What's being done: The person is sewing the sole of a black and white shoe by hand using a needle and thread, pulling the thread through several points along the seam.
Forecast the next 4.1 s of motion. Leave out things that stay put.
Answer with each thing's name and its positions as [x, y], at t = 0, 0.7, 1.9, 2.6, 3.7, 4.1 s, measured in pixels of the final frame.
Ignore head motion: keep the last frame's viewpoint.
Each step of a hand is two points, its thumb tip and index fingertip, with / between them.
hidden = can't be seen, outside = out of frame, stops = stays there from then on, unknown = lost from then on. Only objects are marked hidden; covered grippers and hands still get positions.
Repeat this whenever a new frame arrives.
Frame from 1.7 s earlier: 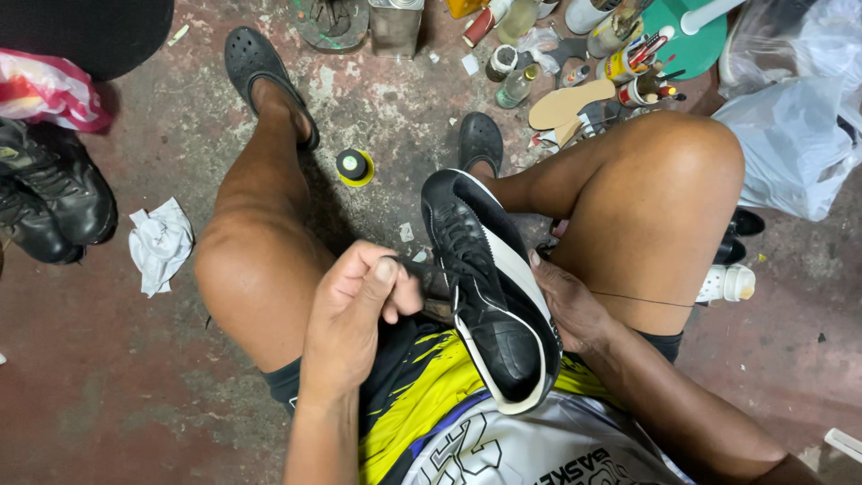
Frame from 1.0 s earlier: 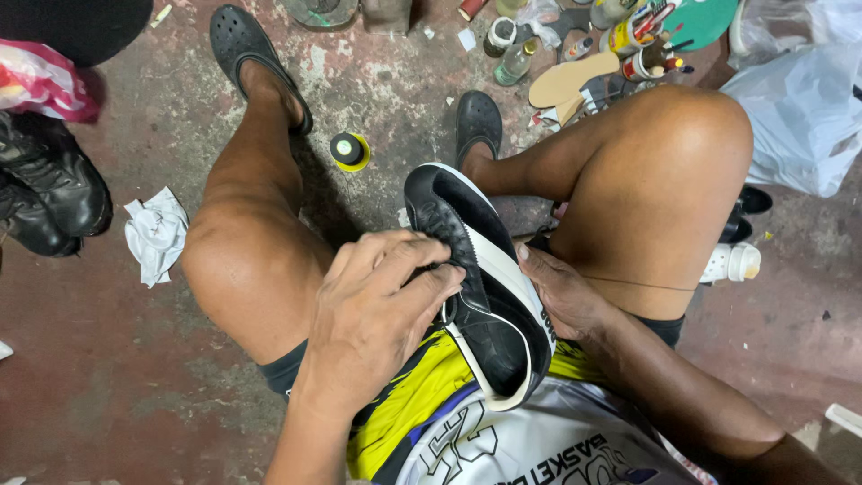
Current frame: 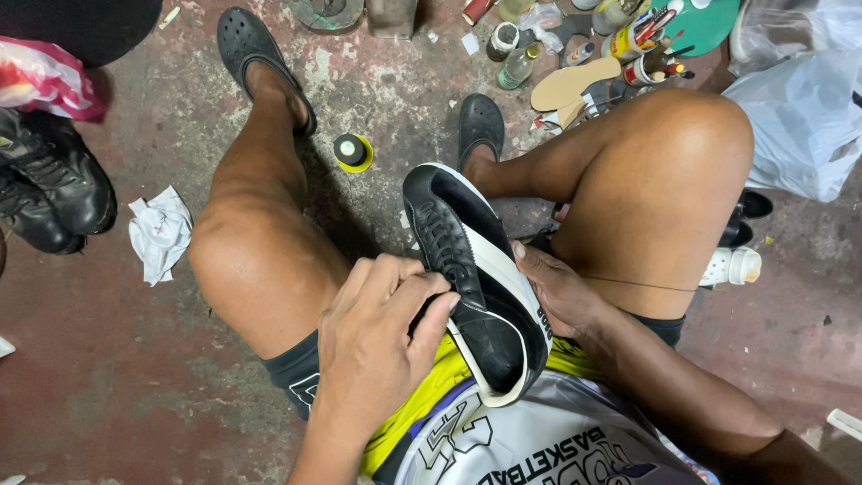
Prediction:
black and white sneaker: [478, 283] [482, 265] [482, 276] [486, 298] [481, 293] [475, 296]
left hand: [451, 302]/[438, 284] [438, 322]/[417, 317] [438, 291]/[424, 289] [427, 290]/[424, 267] [436, 309]/[418, 301] [432, 286]/[423, 257]
right hand: [516, 247]/[478, 250] [523, 236]/[487, 232] [529, 259]/[492, 236] [528, 260]/[485, 250] [514, 261]/[479, 251] [505, 269]/[472, 257]

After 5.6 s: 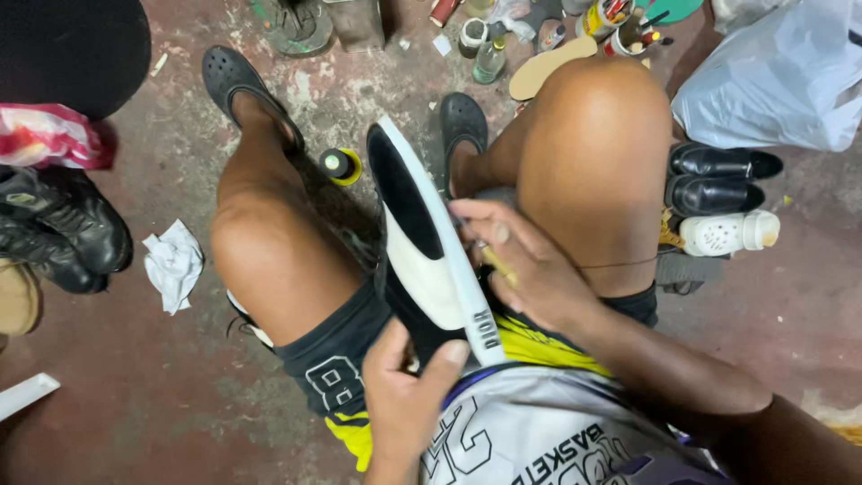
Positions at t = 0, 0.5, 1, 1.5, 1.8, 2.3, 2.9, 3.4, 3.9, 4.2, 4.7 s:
black and white sneaker: [424, 249] [384, 257] [388, 257] [391, 266] [397, 273] [426, 305] [430, 306] [432, 312] [431, 312] [434, 315] [426, 306]
sewing awl needle with yellow handle: [494, 260] [698, 190] [435, 364] [421, 364] [435, 351] [486, 327] [479, 335] [486, 344] hidden hidden hidden
black thread: [617, 264] [617, 264] [617, 264] [617, 264] [617, 264] [617, 264] [617, 264] [617, 264] [617, 264] [558, 273] [461, 288]
left hand: [461, 344]/[443, 300] [344, 367]/[377, 286] [369, 379]/[394, 296] [382, 389]/[398, 307] [398, 388]/[402, 318] [432, 388]/[435, 378] [446, 374]/[442, 348] [449, 379]/[446, 352] [448, 382]/[447, 358] [448, 385]/[441, 365] [337, 418]/[366, 425]
right hand: [490, 223]/[456, 212] [707, 200]/[689, 194] [486, 372]/[442, 355] [475, 368]/[431, 356] [487, 360]/[450, 341] [520, 326]/[488, 320] [519, 334]/[477, 328] [517, 334]/[486, 337] [511, 354]/[500, 344] [509, 344]/[500, 342] [499, 341]/[491, 343]

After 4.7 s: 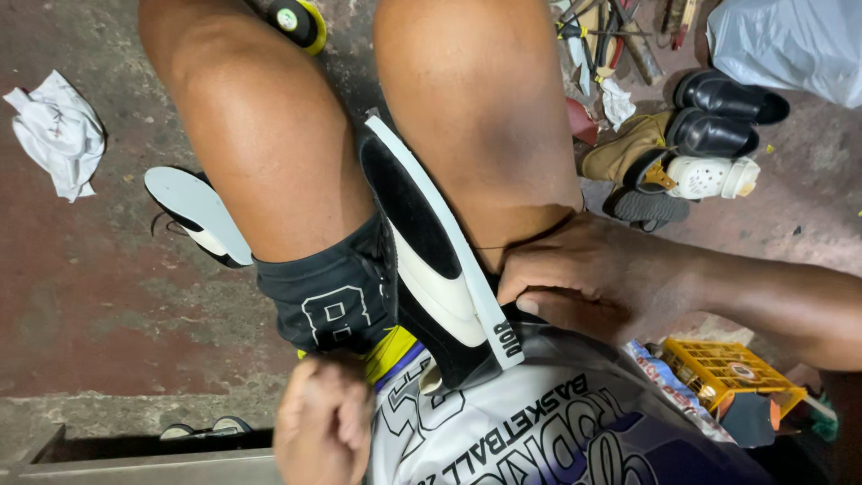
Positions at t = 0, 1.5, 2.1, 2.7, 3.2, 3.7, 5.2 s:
black and white sneaker: [438, 256] [422, 261] [418, 261] [426, 231] [436, 237] [432, 232] [425, 230]
sewing awl needle with yellow handle: hidden hidden [534, 278] [556, 281] [534, 301] [514, 320] hidden
black thread: [496, 247] [532, 234] [531, 236] [580, 232] [532, 301] [500, 285] [579, 348]
left hand: [317, 372]/[351, 379] [431, 345]/[433, 355] [426, 349]/[435, 342] [518, 312]/[503, 297] [429, 310]/[427, 270] [407, 292]/[418, 255] [539, 355]/[490, 212]
right hand: [524, 308]/[512, 309] [527, 334]/[507, 303] [529, 296]/[586, 264] [539, 311]/[587, 280] [663, 148]/[659, 152] [498, 322]/[498, 311] [582, 314]/[560, 283]

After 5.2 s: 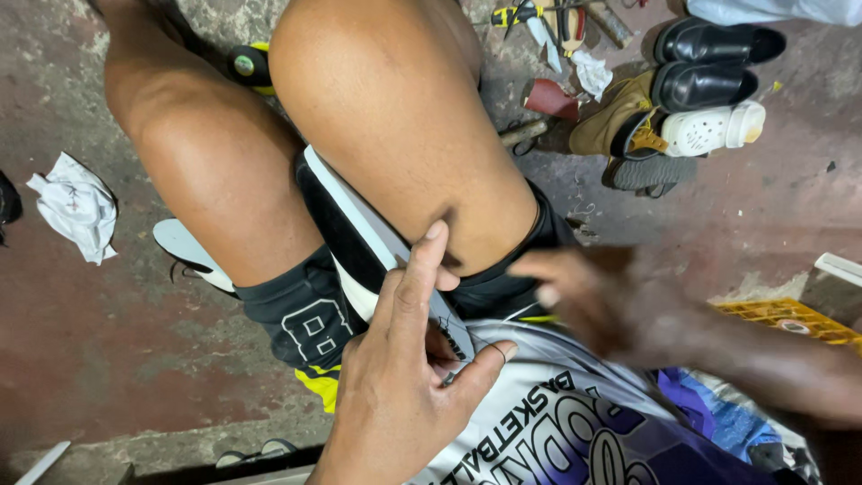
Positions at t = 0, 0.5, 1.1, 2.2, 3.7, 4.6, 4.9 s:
black and white sneaker: [370, 249] [389, 262] [392, 268] [387, 270] [390, 287] [418, 310] [420, 259]
sewing awl needle with yellow handle: hidden [516, 292] [498, 297] [488, 311] [507, 282] hidden hidden
black thread: [471, 353] [533, 226] [341, 396] hidden hidden [548, 227] [548, 227]
left hand: [506, 353]/[428, 222] [374, 359]/[373, 334] [294, 399]/[297, 443] [372, 368]/[359, 402] [482, 427]/[445, 415] [370, 414]/[323, 399] [445, 453]/[362, 400]
right hand: [574, 300]/[550, 272] [507, 344]/[482, 269] [464, 365]/[449, 281] [492, 334]/[491, 304] [503, 341]/[498, 297] [503, 262]/[445, 250] [470, 276]/[429, 228]

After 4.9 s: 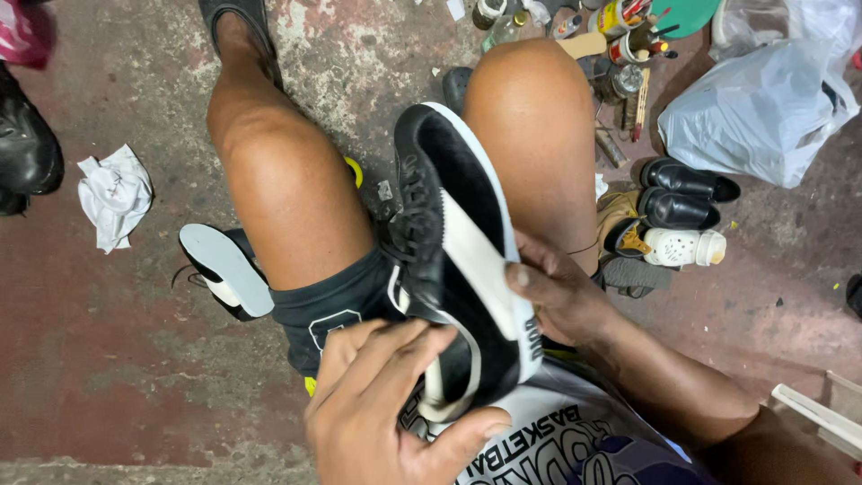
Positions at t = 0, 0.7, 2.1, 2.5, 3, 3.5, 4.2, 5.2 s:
black and white sneaker: [465, 259] [426, 238] [422, 274] [426, 279] [433, 276] [431, 270] [438, 278] [427, 280]
sewing awl needle with yellow handle: hidden [546, 271] [496, 302] [493, 314] [494, 315] hidden hidden hidden
black thread: [582, 251] [582, 251] [582, 251] [582, 251] [582, 251] [542, 259] [490, 270] [519, 258]
left hand: [497, 389]/[435, 328] [390, 334]/[418, 294] [427, 360]/[435, 339] [440, 350]/[442, 326] [440, 347]/[444, 324] [442, 340]/[444, 321] [385, 364]/[409, 365] [431, 353]/[441, 352]
right hand: [512, 274]/[472, 239] [579, 291]/[566, 270] [531, 306]/[498, 297] [545, 326]/[497, 305] [520, 319]/[510, 308] [508, 309]/[509, 303] [513, 317]/[500, 317] [509, 359]/[498, 320]

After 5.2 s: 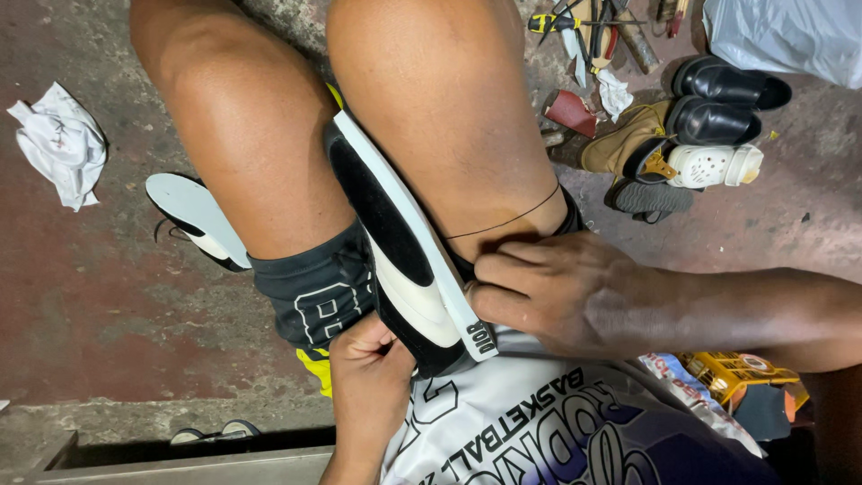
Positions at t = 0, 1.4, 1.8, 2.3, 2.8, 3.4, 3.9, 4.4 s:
black and white sneaker: [408, 249] [406, 225] [412, 238] [410, 244] [412, 245] [409, 240] [413, 224] [399, 220]
sewing awl needle with yellow handle: hidden [542, 270] [557, 196] [560, 221] [542, 228] [539, 304] [552, 283] [545, 294]
black thread: [509, 221] [563, 209] [548, 287] [528, 299] [496, 306] [563, 301] [552, 329] [536, 325]
left hand: [419, 328]/[429, 327] [501, 300]/[488, 287] [426, 324]/[418, 290] [405, 318]/[407, 296] [401, 313]/[405, 295] [422, 309]/[437, 284] [470, 351]/[487, 246] [499, 361]/[476, 247]
right hand: [498, 344]/[483, 301] [523, 292]/[574, 256] [612, 191]/[595, 204] [568, 199]/[570, 196] [540, 209]/[545, 195] [524, 304]/[503, 269] [509, 324]/[509, 313] [490, 330]/[493, 310]

